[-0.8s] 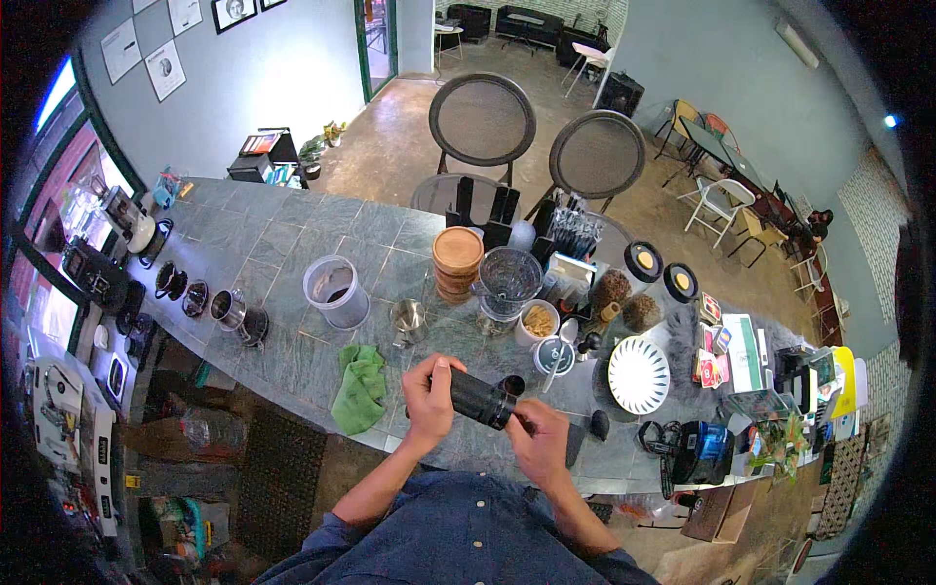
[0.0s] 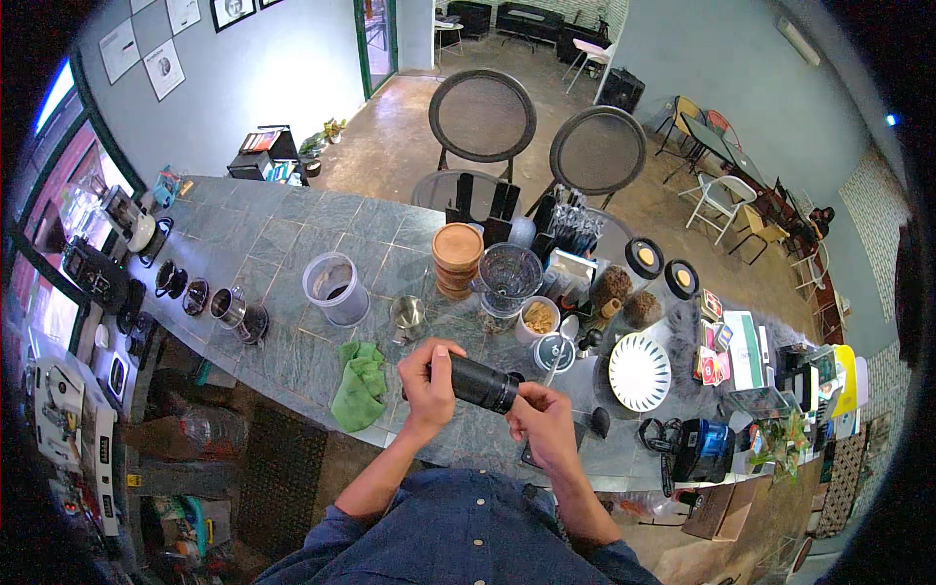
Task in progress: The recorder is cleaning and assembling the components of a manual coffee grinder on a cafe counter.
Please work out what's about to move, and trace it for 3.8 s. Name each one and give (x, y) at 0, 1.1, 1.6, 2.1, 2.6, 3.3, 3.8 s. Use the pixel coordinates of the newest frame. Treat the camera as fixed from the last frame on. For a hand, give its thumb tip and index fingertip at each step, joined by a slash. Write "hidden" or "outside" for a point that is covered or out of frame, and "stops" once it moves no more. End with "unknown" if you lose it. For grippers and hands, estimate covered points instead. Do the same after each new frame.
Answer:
black manual coffee grinder: (477, 383) (485, 403) (476, 390) (480, 390) (486, 398) (479, 421) (490, 444)
left hand: (441, 343)/(458, 356) (486, 356)/(475, 367) (454, 343)/(463, 366) (450, 344)/(465, 363) (474, 347)/(474, 364) (495, 376)/(483, 386) (517, 415)/(512, 418)
right hand: (512, 396)/(506, 396) (486, 417)/(475, 417) (497, 414)/(506, 408) (510, 408)/(514, 416) (508, 403)/(502, 402) (481, 438)/(458, 449) (499, 481)/(471, 480)

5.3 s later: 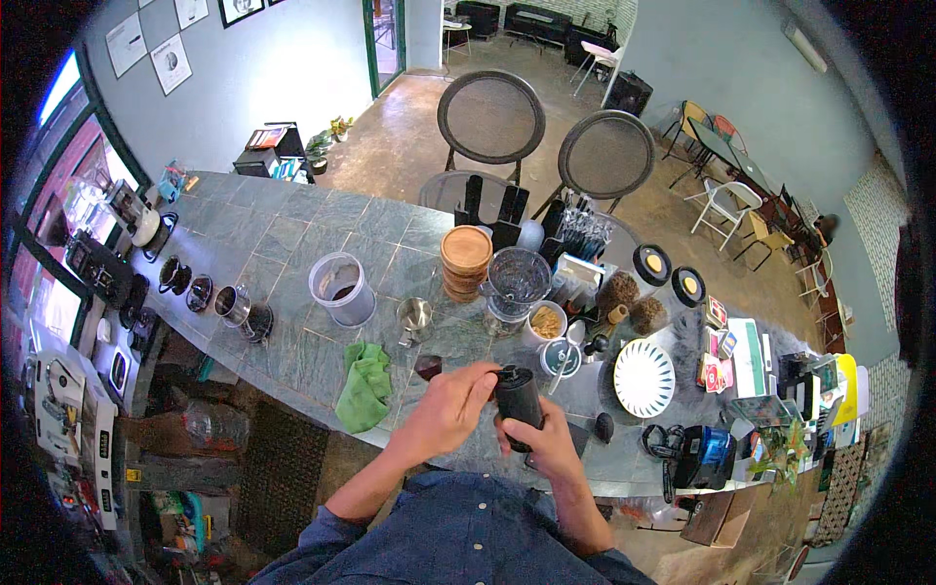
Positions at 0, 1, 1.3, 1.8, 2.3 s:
black manual coffee grinder: (518, 407) (503, 411) (499, 411) (491, 417) (497, 425)
right hand: (501, 425)/(499, 414) (485, 437)/(493, 419) (477, 433)/(488, 414) (466, 442)/(483, 416) (473, 451)/(485, 425)

